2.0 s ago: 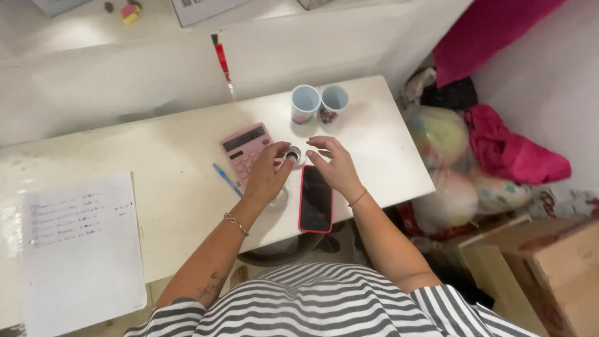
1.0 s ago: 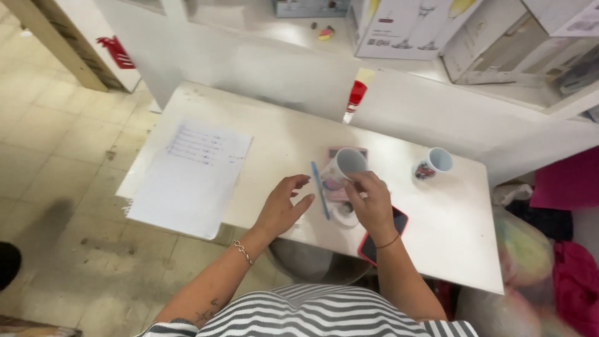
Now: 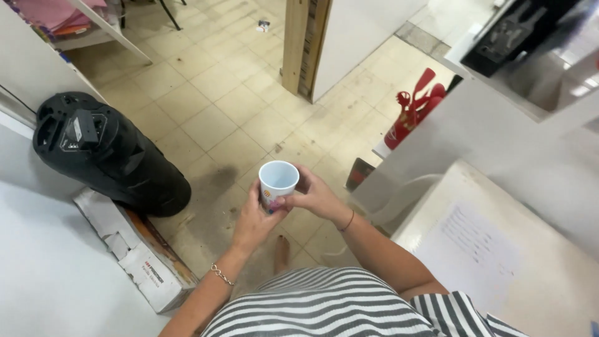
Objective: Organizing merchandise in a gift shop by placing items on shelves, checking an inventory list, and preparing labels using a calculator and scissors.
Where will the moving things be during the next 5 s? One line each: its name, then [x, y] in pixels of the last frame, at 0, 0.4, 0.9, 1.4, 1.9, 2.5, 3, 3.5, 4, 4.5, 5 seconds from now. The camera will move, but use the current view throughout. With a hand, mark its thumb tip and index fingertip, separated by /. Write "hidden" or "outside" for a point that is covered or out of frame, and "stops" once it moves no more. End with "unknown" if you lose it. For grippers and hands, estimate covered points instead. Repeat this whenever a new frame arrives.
light blue Peppa Pig cup: [278, 185] [263, 80] outside outside outside outside outside outside outside outside outside
left hand: [292, 211]/[261, 177] [275, 104]/[254, 78] [292, 4]/outside outside outside outside outside outside outside outside outside
right hand: [279, 205]/[281, 164] [265, 100]/[270, 72] [287, 2]/outside outside outside outside outside outside outside outside outside

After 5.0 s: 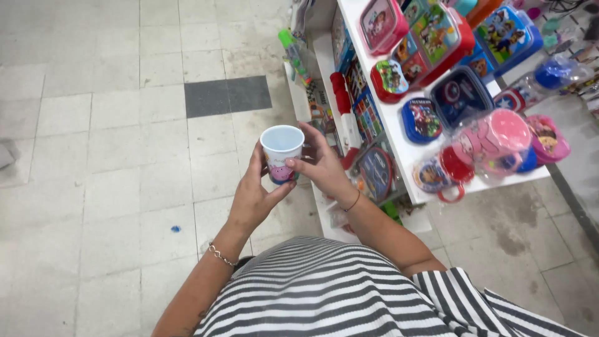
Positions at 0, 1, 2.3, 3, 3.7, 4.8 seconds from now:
light blue Peppa Pig cup: [282, 154] outside outside outside hidden hidden
left hand: [298, 183]/[261, 138] [321, 1]/outside outside [320, 73]/[338, 81] [313, 288]/[330, 311] outside
right hand: [284, 164]/[299, 124] outside outside [332, 76]/[349, 89] [316, 294]/[325, 323] outside

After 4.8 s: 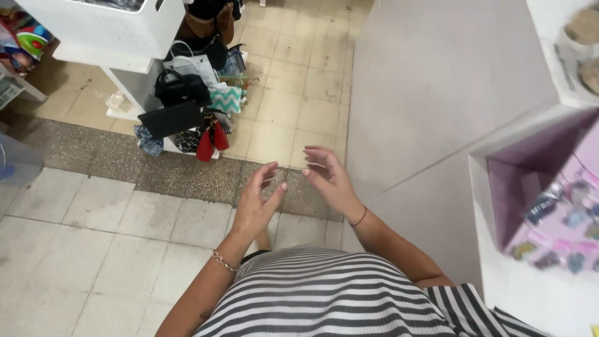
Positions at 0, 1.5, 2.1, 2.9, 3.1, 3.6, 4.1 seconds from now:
left hand: [286, 188]/[275, 166] outside outside outside outside outside outside
right hand: [303, 170]/[306, 151] outside outside outside outside outside outside

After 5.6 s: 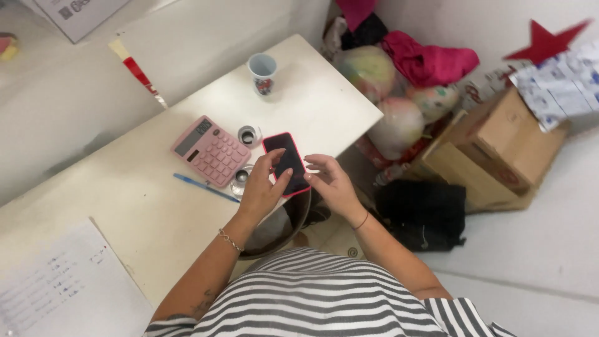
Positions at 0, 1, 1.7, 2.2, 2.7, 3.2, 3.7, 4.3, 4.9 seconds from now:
light blue cup with red Spider-Man print: [263, 74] [249, 105] outside outside outside outside outside outside outside
left hand: [291, 172]/[281, 150] [257, 117]/[248, 113] outside outside outside outside outside outside outside
right hand: [305, 175]/[307, 160] [262, 127]/[263, 81] outside outside outside outside outside outside outside

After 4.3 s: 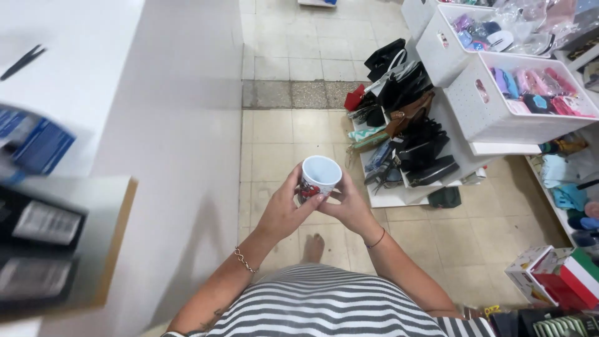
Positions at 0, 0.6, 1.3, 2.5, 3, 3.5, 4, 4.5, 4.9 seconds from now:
light blue cup with red Spider-Man print: [318, 179] [319, 20] outside outside outside outside outside outside outside
left hand: [326, 197]/[304, 162] [325, 25]/[307, 16] outside outside outside outside outside outside outside
right hand: [312, 206]/[329, 164] [316, 55]/[326, 31] outside outside outside outside outside outside outside

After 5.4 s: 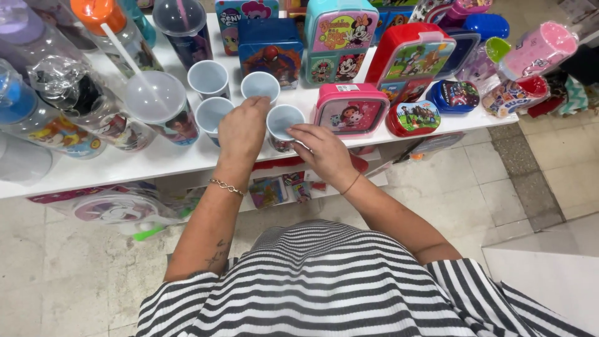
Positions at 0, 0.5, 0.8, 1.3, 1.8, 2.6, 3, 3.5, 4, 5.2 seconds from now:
light blue Peppa Pig cup: [260, 91] [253, 95] [252, 99] [252, 99] [252, 99] [252, 99] hidden hidden hidden hidden
light blue cup with red Spider-Man print: [285, 127] [289, 123] [293, 119] [292, 117] [292, 117] [322, 119] hidden hidden hidden hidden
left hand: [261, 110]/[269, 99] [248, 114]/[253, 114] [234, 113]/[238, 101] [229, 137]/[229, 126] [234, 133]/[229, 116] [437, 177]/[444, 163] [585, 209]/[595, 201] outside outside outside
right hand: [293, 145]/[286, 131] [302, 133]/[296, 125] [307, 130]/[299, 123] [304, 129]/[300, 120] [306, 130]/[301, 116] [437, 179]/[439, 167] [578, 217]/[581, 208] outside outside outside

